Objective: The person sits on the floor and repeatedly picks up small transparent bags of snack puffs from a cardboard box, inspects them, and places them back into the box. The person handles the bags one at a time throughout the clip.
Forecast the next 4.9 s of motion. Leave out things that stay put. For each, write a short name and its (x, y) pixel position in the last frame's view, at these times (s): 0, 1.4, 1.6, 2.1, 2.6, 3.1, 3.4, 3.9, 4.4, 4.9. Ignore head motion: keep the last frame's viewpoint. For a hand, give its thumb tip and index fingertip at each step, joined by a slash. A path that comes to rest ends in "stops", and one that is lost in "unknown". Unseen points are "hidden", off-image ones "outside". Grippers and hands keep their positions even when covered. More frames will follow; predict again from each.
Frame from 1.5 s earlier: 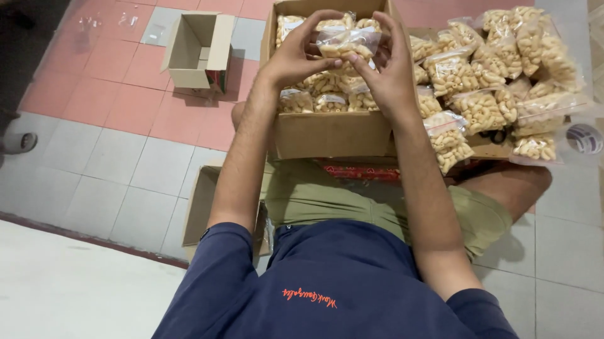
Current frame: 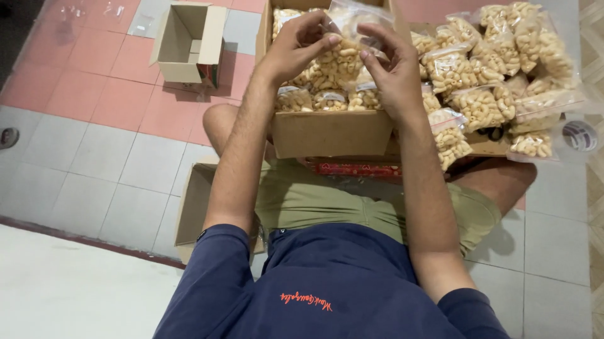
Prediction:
clear bag of snack puffs: (342, 55) (352, 43) (357, 34) (347, 34) (350, 28) (363, 23) (362, 21) (362, 22) (371, 25) (368, 22)
left hand: (340, 37)/(337, 38) (347, 67)/(342, 22) (347, 61)/(340, 17) (344, 54)/(327, 27) (340, 45)/(328, 17) (335, 66)/(337, 36) (336, 73)/(340, 36) (337, 65)/(341, 38) (337, 63)/(338, 43) (336, 59)/(337, 43)
right hand: (362, 52)/(358, 27) (348, 63)/(362, 35) (357, 52)/(375, 23) (351, 60)/(351, 39) (353, 52)/(364, 22) (368, 36)/(373, 20) (378, 54)/(351, 14) (373, 53)/(350, 12) (357, 46)/(356, 32) (367, 43)/(361, 21)

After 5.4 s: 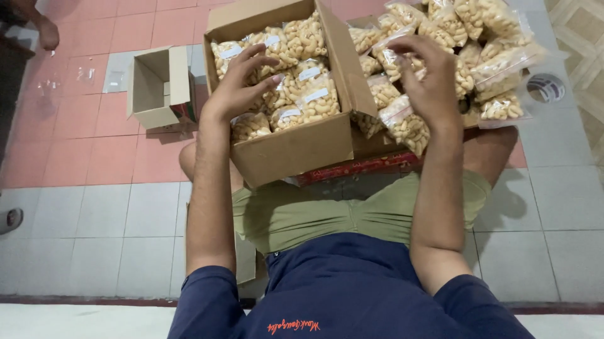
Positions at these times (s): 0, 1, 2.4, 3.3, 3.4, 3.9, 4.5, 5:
clear bag of snack puffs: (457, 83) (456, 58) (360, 56) (363, 58) (364, 59) (363, 59) (360, 49) (357, 50)
left hand: (279, 79)/(280, 66) (280, 76)/(282, 63) (354, 67)/(347, 51) (361, 73)/(354, 55) (361, 73)/(355, 56) (361, 70)/(352, 57) (352, 62)/(346, 48) (350, 62)/(348, 50)
right hand: (400, 63)/(390, 45) (444, 37)/(460, 46) (368, 61)/(375, 40) (376, 56)/(362, 53) (377, 56)/(363, 56) (375, 52)/(365, 57) (367, 63)/(392, 14) (357, 76)/(351, 57)

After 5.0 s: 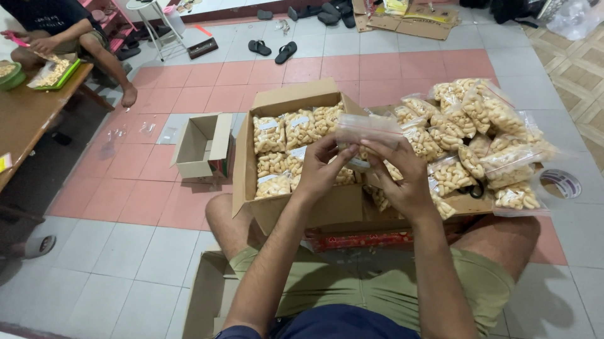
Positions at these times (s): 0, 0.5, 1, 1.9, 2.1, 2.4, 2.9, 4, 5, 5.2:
clear bag of snack puffs: (367, 140) (370, 142) (370, 149) (356, 160) (357, 161) (359, 164) (374, 152) (308, 139) (335, 147) (335, 146)
left hand: (361, 148)/(360, 139) (361, 148)/(358, 142) (358, 146)/(355, 152) (337, 138)/(334, 158) (332, 145)/(318, 137) (337, 156)/(362, 151) (371, 170)/(367, 137) (303, 136)/(294, 134) (334, 144)/(315, 130) (335, 143)/(317, 138)
right hand: (366, 160)/(361, 145) (369, 160)/(365, 148) (361, 174)/(363, 150) (354, 181)/(359, 151) (355, 181)/(361, 151) (358, 180)/(363, 151) (373, 166)/(383, 142) (336, 180)/(333, 159) (321, 189)/(336, 178) (319, 191)/(335, 181)

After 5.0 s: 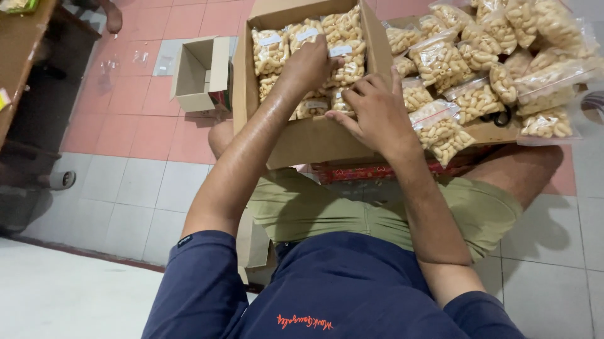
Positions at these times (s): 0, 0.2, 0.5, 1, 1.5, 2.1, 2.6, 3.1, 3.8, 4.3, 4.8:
clear bag of snack puffs: (443, 132) (443, 132) (443, 132) (443, 132) (443, 132) (443, 132) (443, 132) (437, 116) (395, 63) (384, 68) (378, 68)
left hand: (345, 59)/(324, 43) (346, 58)/(325, 52) (344, 60)/(325, 54) (345, 59)/(325, 57) (357, 67)/(327, 65) (358, 61)/(326, 63) (393, 123)/(386, 101) (391, 127)/(388, 107) (374, 85)/(374, 65) (375, 84)/(377, 63) (367, 76)/(368, 64)
right hand: (329, 111)/(346, 100) (327, 114)/(345, 103) (326, 119)/(348, 103) (326, 118)/(352, 107) (327, 118)/(347, 109) (340, 114)/(348, 106) (438, 107)/(449, 88) (427, 128)/(448, 84) (400, 88)/(436, 51) (387, 77)/(391, 70) (390, 77)/(395, 68)

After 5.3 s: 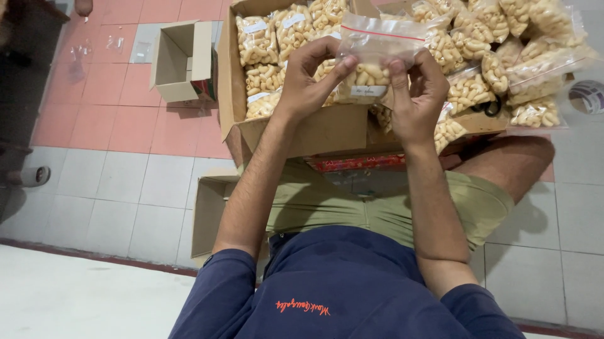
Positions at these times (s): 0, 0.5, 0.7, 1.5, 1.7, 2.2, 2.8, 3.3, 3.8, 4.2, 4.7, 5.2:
clear bag of snack puffs: (376, 61) (372, 68) (366, 68) (367, 69) (371, 73) (364, 78) (366, 81) (308, 36) (288, 62) (296, 63) stops
left hand: (354, 60)/(350, 65) (343, 54)/(351, 68) (339, 52)/(345, 70) (341, 50)/(348, 58) (354, 63)/(350, 69) (342, 53)/(326, 69) (361, 94)/(351, 66) (312, 63)/(274, 9) (282, 73)/(267, 44) (291, 88)/(291, 50) (286, 77)/(281, 54) (281, 72)/(278, 62)
right hand: (394, 60)/(392, 67) (403, 63)/(423, 46) (397, 68)/(386, 62) (386, 81)/(373, 70) (375, 94)/(378, 66) (358, 113)/(369, 66) (361, 104)/(374, 67) (319, 68)/(305, 26) (298, 82)/(283, 47) (304, 74)/(300, 54) (300, 65)/(296, 36) (334, 86)/(328, 86)

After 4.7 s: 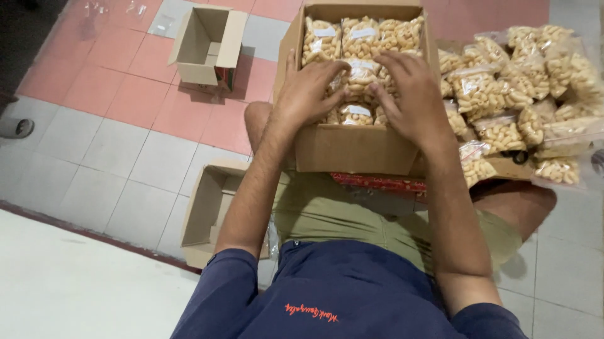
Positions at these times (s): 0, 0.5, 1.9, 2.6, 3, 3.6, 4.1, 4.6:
clear bag of snack puffs: (456, 121) (456, 121) (519, 91) (376, 65) (372, 80) (370, 88) (368, 82) (365, 83)
left hand: (349, 90)/(348, 67) (350, 85)/(346, 75) (355, 82)/(351, 74) (356, 82)/(353, 54) (356, 92)/(355, 65) (353, 84)/(356, 81) (352, 82)/(355, 76) (349, 81)/(349, 76)
right hand: (371, 83)/(373, 55) (405, 111)/(395, 108) (529, 107)/(547, 93) (378, 77)/(380, 55) (383, 78)/(376, 73) (388, 69)/(423, 40) (366, 91)/(373, 68) (364, 97)/(363, 67)

